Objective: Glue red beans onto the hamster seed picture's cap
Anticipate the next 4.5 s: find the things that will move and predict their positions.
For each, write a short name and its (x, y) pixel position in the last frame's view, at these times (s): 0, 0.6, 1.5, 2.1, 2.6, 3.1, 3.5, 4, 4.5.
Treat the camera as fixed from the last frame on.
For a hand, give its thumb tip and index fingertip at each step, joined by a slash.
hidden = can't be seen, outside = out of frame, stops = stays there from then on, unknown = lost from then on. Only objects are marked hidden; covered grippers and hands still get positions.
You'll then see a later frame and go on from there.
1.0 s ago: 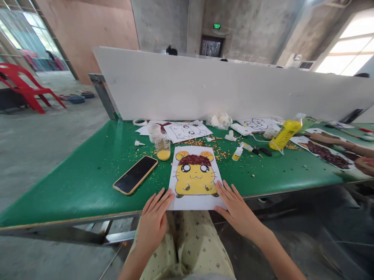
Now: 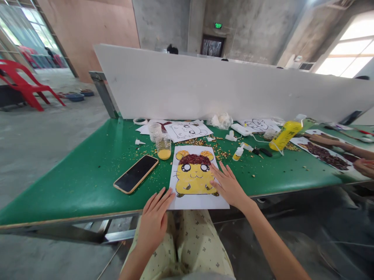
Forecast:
right hand: (210, 182)/(208, 169) (211, 181)/(207, 171) (203, 169)/(203, 168) (204, 170)/(205, 169) stops

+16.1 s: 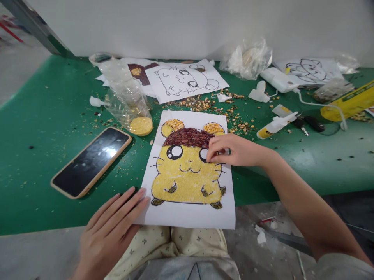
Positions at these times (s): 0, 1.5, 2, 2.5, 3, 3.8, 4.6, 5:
right hand: (212, 160)/(210, 164) (214, 161)/(210, 167) (212, 161)/(211, 166) (213, 159)/(211, 166) (212, 160)/(212, 167) (216, 156)/(210, 163) (223, 151)/(218, 164) (216, 149)/(212, 150)

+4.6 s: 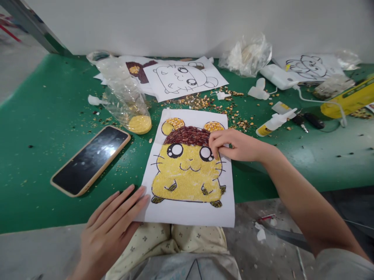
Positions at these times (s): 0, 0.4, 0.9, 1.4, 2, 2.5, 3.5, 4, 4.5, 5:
yellow hamster seed picture on white paper: (189, 163) (189, 163) (190, 164) (191, 163) (199, 159) (213, 135) (169, 107) (139, 88) (204, 64) (223, 21)
left hand: (137, 210)/(148, 197) (138, 211)/(148, 197) (141, 216)/(149, 197) (151, 214)/(156, 199) (145, 214)/(167, 207) (189, 194)/(184, 164) unknown
right hand: (222, 149)/(217, 161) (214, 147)/(211, 148) (216, 122)/(214, 115) (197, 114)/(199, 108) (209, 86)/(208, 81) (226, 53)/(228, 57) unknown

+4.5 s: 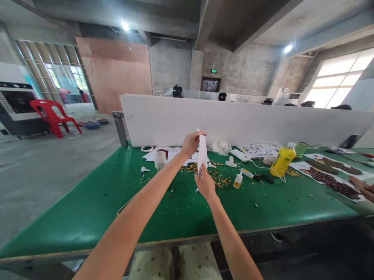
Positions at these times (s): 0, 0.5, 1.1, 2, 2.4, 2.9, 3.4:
yellow hamster seed picture on white paper: (202, 157) (206, 149) (216, 184) (200, 213) (198, 211) (195, 204) (195, 204)
left hand: (199, 137)/(207, 137) (190, 129)/(197, 128) (181, 171)/(176, 179) (196, 246)/(197, 242) (200, 257)/(200, 244) (197, 253)/(198, 238) (184, 233)/(190, 222)
right hand: (196, 175)/(203, 164) (219, 156)/(219, 155) (232, 164)/(234, 163) (191, 182)/(189, 183) (212, 190)/(209, 186) (216, 196)/(209, 191) (205, 210)/(200, 199)

